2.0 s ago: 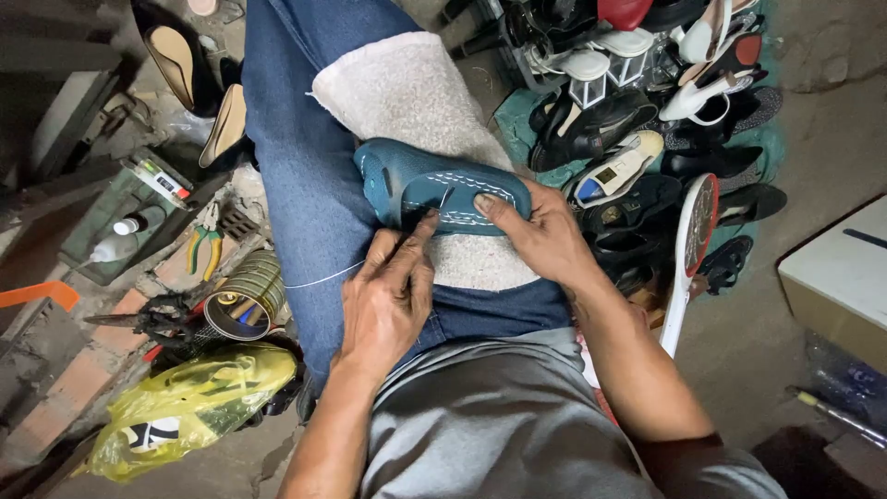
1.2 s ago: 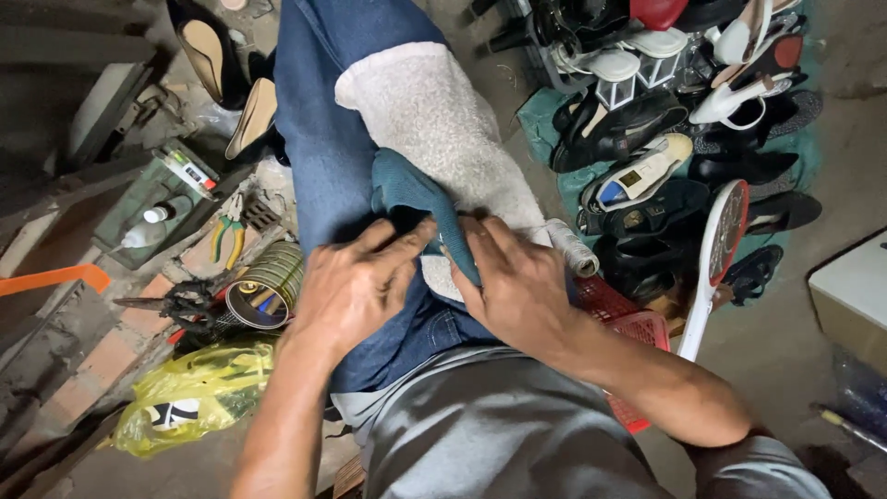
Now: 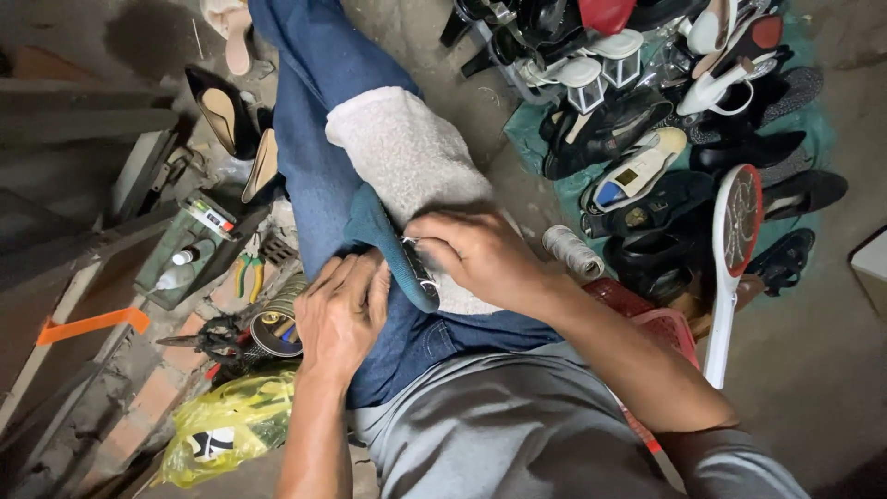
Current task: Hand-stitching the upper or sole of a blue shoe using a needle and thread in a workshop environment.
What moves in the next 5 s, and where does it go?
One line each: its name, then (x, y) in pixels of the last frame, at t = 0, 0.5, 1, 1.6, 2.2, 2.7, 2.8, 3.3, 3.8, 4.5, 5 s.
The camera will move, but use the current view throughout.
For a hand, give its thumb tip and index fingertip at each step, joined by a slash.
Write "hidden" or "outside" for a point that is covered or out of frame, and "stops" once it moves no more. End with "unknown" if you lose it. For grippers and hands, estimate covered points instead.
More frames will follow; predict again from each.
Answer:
blue slip-on shoe: (388, 245) (380, 257) (388, 247) (396, 240) (403, 242) (412, 242) (401, 245) (400, 239) (418, 239) (434, 206) (431, 202)
stitching awl: (342, 300) (320, 321) (347, 310) (381, 283) (227, 407) (264, 367) (307, 342) (401, 306) (428, 304) (404, 261) (430, 222)
white thread: (413, 247) (394, 256) (370, 276) (394, 266) (324, 312) (365, 289) (359, 290) (400, 269) (355, 302) (334, 299) (334, 296)
left hand: (387, 259)/(380, 277) (333, 326)/(313, 326) (362, 292)/(359, 295) (404, 270)/(401, 275) (248, 393)/(246, 385) (276, 360)/(262, 342) (319, 320)/(307, 306) (409, 293)/(412, 261) (435, 291)/(440, 258) (404, 291)/(408, 258) (420, 263)/(435, 230)
right hand: (416, 239)/(399, 230) (432, 249)/(413, 240) (520, 272)/(502, 289) (432, 304)/(425, 237) (445, 302)/(434, 240) (540, 216)/(547, 225) (532, 231)/(542, 240) (458, 295)/(443, 237) (506, 239)/(533, 263) (481, 206)/(483, 220) (487, 210)/(489, 223)

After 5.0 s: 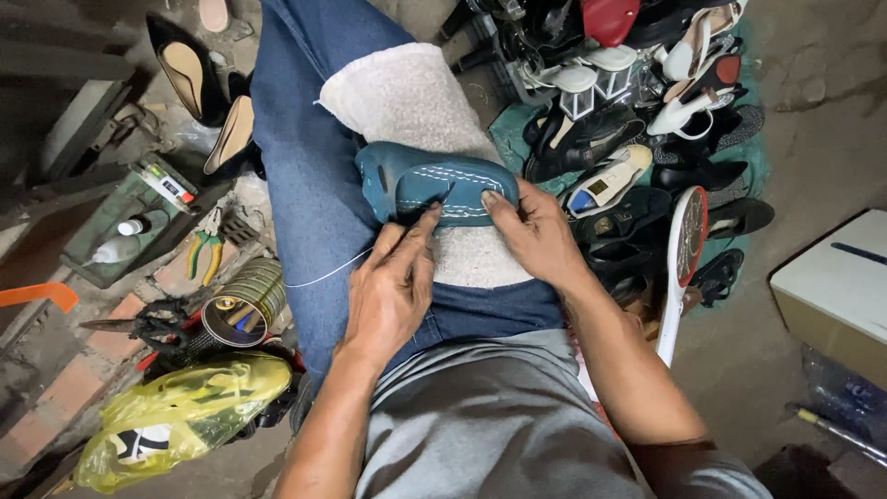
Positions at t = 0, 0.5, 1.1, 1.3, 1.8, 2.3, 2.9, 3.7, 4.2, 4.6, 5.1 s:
blue slip-on shoe: (437, 186) (435, 187) (406, 195) (407, 197) (403, 211) (416, 216) (397, 222) (400, 219) (398, 213) (403, 209) (401, 216)
stitching awl: (437, 205) (438, 206) (408, 225) (405, 227) (398, 229) (366, 249) (335, 268) (361, 277) (385, 281) (390, 266) (181, 401)
white thread: (330, 274) (330, 274) (330, 274) (423, 231) (437, 196) (430, 234) (398, 225) (398, 237) (405, 238) (411, 231) (320, 286)
left hand: (422, 246)/(441, 213) (419, 249)/(440, 215) (385, 245)/(421, 224) (397, 233)/(419, 225) (386, 241)/(396, 245) (402, 231)/(393, 252) (380, 270)/(334, 291) (387, 254)/(379, 265) (398, 257)/(390, 297) (413, 255)/(417, 244) (200, 399)/(209, 386)
right hand: (490, 199)/(490, 213) (485, 204)/(488, 218) (441, 240)/(441, 217) (439, 242)/(439, 216) (471, 202)/(462, 185) (464, 233)/(447, 229) (443, 222)/(424, 189) (442, 293)/(436, 217) (436, 274)/(431, 232) (444, 270)/(442, 229) (446, 279)/(446, 235)

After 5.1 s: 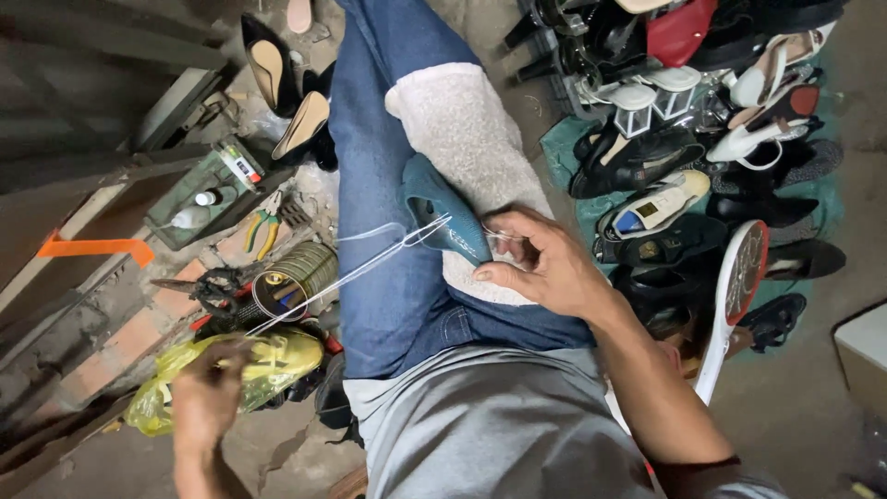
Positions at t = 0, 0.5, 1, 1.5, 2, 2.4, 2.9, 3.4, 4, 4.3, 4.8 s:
blue slip-on shoe: (443, 211) (446, 214) (442, 212) (449, 210) (446, 209) (451, 206) (477, 190) (473, 185) (475, 188) (462, 198) (454, 194)
stitching awl: (226, 358) (256, 315) (410, 279) (426, 279) (434, 279) (445, 277) (460, 231) (475, 205) (475, 207) (459, 220) (446, 218)
white thread: (360, 270) (401, 246) (383, 254) (377, 255) (376, 255) (376, 256) (367, 253) stops
left hand: (241, 359)/(251, 349) (272, 304)/(254, 289) (438, 263)/(446, 237) (454, 262)/(461, 232) (460, 264)/(471, 237) (465, 264)/(473, 233) (451, 256)/(466, 227) (462, 241)/(477, 213) (462, 244)/(481, 214) (430, 259)/(459, 227) (448, 231)/(468, 216)
right hand: (478, 276)/(484, 234) (587, 203)/(598, 198) (492, 239)/(493, 238) (553, 217)/(567, 235) (575, 219)/(570, 251) (495, 253)/(515, 252) (541, 201)/(546, 231) (540, 198)/(541, 224) (537, 202)/(538, 224) (487, 230)/(501, 232) (480, 230)/(492, 231)

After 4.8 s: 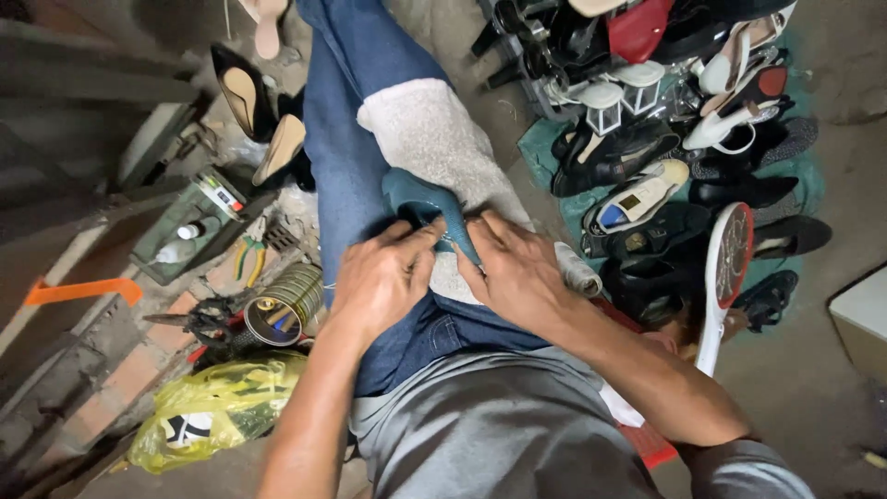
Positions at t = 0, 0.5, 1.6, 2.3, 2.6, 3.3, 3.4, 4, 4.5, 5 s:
blue slip-on shoe: (430, 211) (417, 215) (410, 211) (393, 223) (397, 216) (402, 209) (400, 208) (415, 208) (433, 208) (435, 209)
stitching awl: (423, 235) (412, 235) hidden (330, 276) (356, 278) (376, 274) (385, 255) (278, 364) (271, 332) (438, 289)
white thread: (449, 241) (454, 205) (432, 219) (387, 240) (391, 239) (400, 232) (401, 230) (359, 270) (374, 265) (357, 284)
left hand: (427, 248)/(446, 231) (402, 249)/(413, 237) (389, 236)/(386, 253) (357, 285)/(334, 307) (388, 275)/(367, 295) (403, 248)/(414, 271) (401, 244)/(400, 274) (300, 358)/(311, 347) (284, 318)/(270, 307) (441, 270)/(450, 242)
right hand: (458, 245)/(471, 243) (482, 193)/(480, 173) (458, 234)/(437, 237) (427, 222)/(412, 202) (460, 237)/(436, 239) (436, 252)/(433, 207) (436, 252)/(435, 215) (454, 245)/(459, 237) (477, 242)/(480, 235) (565, 189)/(564, 201)

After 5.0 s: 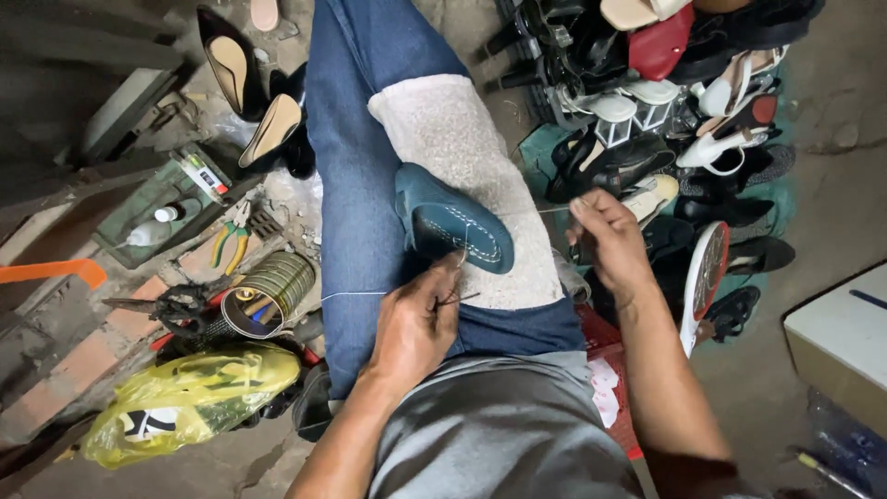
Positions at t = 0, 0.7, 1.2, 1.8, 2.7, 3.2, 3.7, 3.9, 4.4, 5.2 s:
blue slip-on shoe: (452, 218) (457, 214) (468, 207) (472, 207) (462, 206) (428, 227) (427, 226) (427, 224) (427, 218) (411, 216)
stitching awl: (450, 301) (476, 286) (471, 245) (480, 229) (476, 228) (452, 241) (426, 254) (431, 250) (436, 247) (369, 284)
white thread: (367, 292) (373, 289) (369, 289) (369, 289) (422, 260) (449, 246) (468, 225) (448, 240) (446, 233) (405, 248)
left hand: (454, 281)/(466, 253) (469, 272)/(484, 241) (468, 273)/(479, 247) (468, 265)/(483, 239) (456, 251)/(484, 237) (403, 263)/(422, 258) (419, 252)/(417, 260) (416, 250)/(408, 266) (424, 241)/(414, 261) (391, 280)/(376, 306)
right hand: (576, 203)/(574, 214) (509, 257)/(511, 245) (529, 224)/(527, 238) (533, 221)/(528, 241) (485, 247)/(493, 241) (437, 291)/(453, 252) (484, 231)/(478, 218) (461, 253)/(458, 252) (452, 225)/(444, 222) (484, 250)/(461, 260)

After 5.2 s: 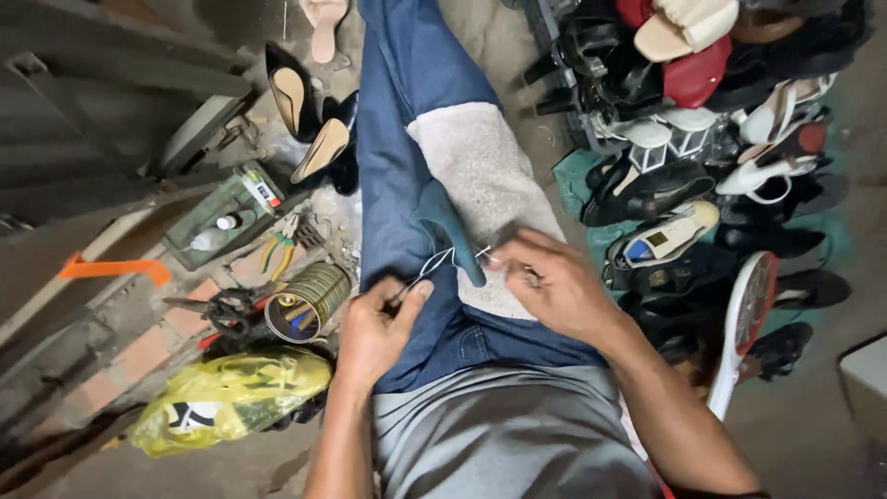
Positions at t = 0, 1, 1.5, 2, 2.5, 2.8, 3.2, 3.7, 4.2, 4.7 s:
blue slip-on shoe: (446, 230) (459, 223) (480, 221) (483, 225) (478, 231) (478, 230) (484, 228) (495, 217) stops
stitching awl: (403, 292) (449, 264) (239, 372) (426, 311) (500, 314) (501, 312) (517, 304) (493, 247) (512, 234) (507, 240)
white thread: (439, 259) (469, 247) (378, 287) (446, 262) (409, 279) (405, 280) (400, 285) (400, 282) stops
left hand: (424, 290)/(409, 314) (471, 260)/(473, 251) (254, 357)/(261, 358) (427, 291)/(414, 261) (486, 300)/(500, 265) (487, 296)/(500, 260) (500, 294)/(513, 254) (483, 273)/(496, 243) (492, 271)/(514, 244) (482, 280)/(510, 256)
right hand: (513, 264)/(491, 272) (492, 267)/(497, 253) (524, 253)/(531, 251) (526, 263)/(529, 262) (640, 227)/(623, 235) (606, 261)/(588, 250) (532, 279)/(539, 273) (556, 240)/(550, 253) (552, 240)/(552, 258) (544, 252)/(550, 263)

